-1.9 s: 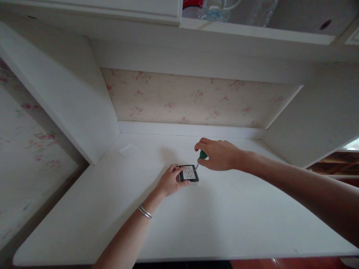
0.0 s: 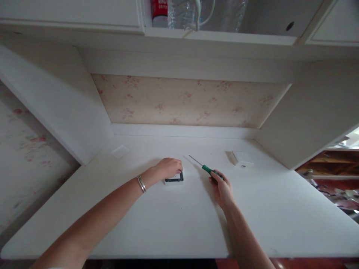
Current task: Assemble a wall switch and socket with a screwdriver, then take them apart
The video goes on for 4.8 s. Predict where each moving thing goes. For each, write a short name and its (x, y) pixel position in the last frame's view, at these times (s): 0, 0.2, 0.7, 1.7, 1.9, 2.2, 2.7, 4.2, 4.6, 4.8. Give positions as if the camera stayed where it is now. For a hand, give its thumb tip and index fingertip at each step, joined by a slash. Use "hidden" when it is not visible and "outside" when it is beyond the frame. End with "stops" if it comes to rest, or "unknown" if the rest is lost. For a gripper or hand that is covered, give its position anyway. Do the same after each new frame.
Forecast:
green-handled screwdriver: (205, 168) (205, 168) (207, 171) (169, 155) stops
white open mounting box: (174, 183) (174, 183) (174, 183) (163, 175) stops
left hand: (179, 171)/(180, 174) (180, 170)/(179, 174) (167, 168)/(168, 166) (169, 186)/(167, 165) stops
right hand: (212, 173)/(214, 171) (212, 173)/(214, 171) (218, 171)/(218, 171) (168, 148)/(172, 139) (168, 147)/(173, 139) (166, 151)/(166, 143) (168, 150)/(170, 146) (170, 152)/(168, 138) (166, 148)/(171, 142) (169, 148)/(168, 141)

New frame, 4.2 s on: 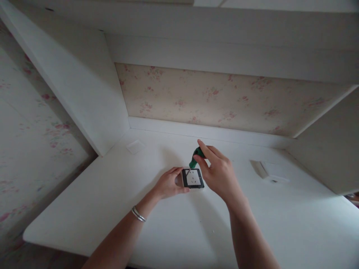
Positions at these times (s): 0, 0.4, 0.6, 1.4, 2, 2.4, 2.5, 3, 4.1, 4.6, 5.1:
right hand: (199, 157)/(197, 140) (195, 151)/(200, 144) (199, 152)/(197, 144) (196, 158)/(190, 151) (194, 156)/(190, 149) (196, 155)/(192, 144) (194, 158)/(189, 145) (197, 155)/(192, 148) (196, 152)/(192, 147) (198, 152)/(198, 149) (187, 146)/(195, 145)

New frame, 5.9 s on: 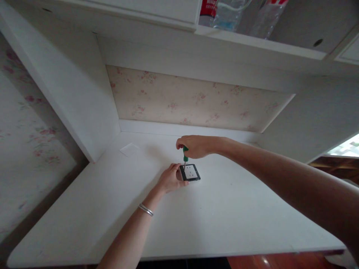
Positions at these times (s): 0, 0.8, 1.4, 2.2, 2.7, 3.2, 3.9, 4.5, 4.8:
right hand: (186, 153)/(179, 150) (181, 156)/(184, 152) (187, 157)/(182, 153) (185, 153)/(187, 155) (187, 154)/(181, 152) (184, 154)/(183, 151) (183, 152)/(182, 152) (184, 155)/(184, 152) (186, 161)/(183, 156)

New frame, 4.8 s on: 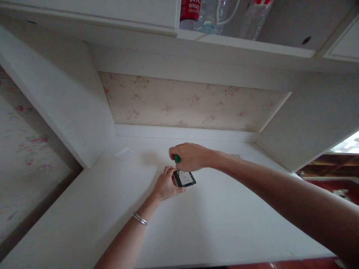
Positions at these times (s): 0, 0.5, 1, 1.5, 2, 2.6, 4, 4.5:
green-handled screwdriver: (178, 161) (201, 155) (206, 161) (212, 155) (200, 172) (197, 171) stops
white socket panel with dark frame: (185, 177) (184, 176) (184, 176) (181, 170) (178, 172) (180, 174) stops
white open mounting box: (175, 181) (176, 181) (179, 181) (192, 180) stops
left hand: (185, 190)/(179, 170) (184, 189)/(179, 171) (184, 188)/(179, 171) (181, 181)/(173, 164) (180, 183)/(170, 165) (182, 186)/(172, 166) (177, 176)/(176, 170) (175, 174)/(174, 167)
right hand: (177, 166)/(174, 161) (201, 146)/(201, 146) (207, 153)/(205, 153) (221, 152)/(218, 150) (202, 181)/(201, 174) (200, 168)/(198, 168) (192, 175)/(187, 172) (192, 175)/(188, 171)

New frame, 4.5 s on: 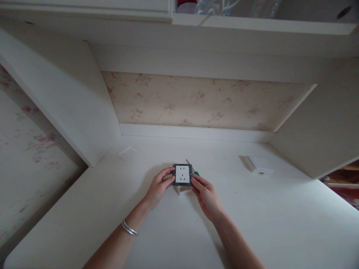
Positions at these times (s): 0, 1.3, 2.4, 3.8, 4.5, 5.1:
white socket panel with dark frame: (182, 174) (182, 174) (181, 176) (175, 180) stops
left hand: (175, 177)/(175, 169) (175, 175)/(173, 170) (175, 176)/(176, 176) (180, 183)/(183, 180) (177, 182)/(179, 181) (178, 184)/(179, 181)
right hand: (193, 178)/(189, 173) (192, 179)/(189, 174) (192, 180)/(188, 174) (184, 184)/(181, 179) stops

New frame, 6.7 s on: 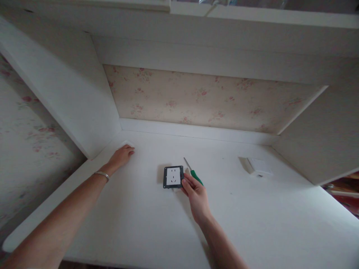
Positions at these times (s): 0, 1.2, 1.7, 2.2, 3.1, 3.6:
white socket panel with dark frame: (173, 176) (129, 141) (128, 138) stops
white open mounting box: (184, 176) (181, 178) (176, 176) (176, 172) (168, 174) (111, 151)
left hand: (132, 151)/(135, 150) (128, 143)/(127, 146) unknown
right hand: (184, 180)/(183, 174) (179, 187)/(177, 186) (173, 190)/(173, 191) (174, 187)/(172, 182) (168, 198)/(165, 185) (169, 197)/(165, 191)

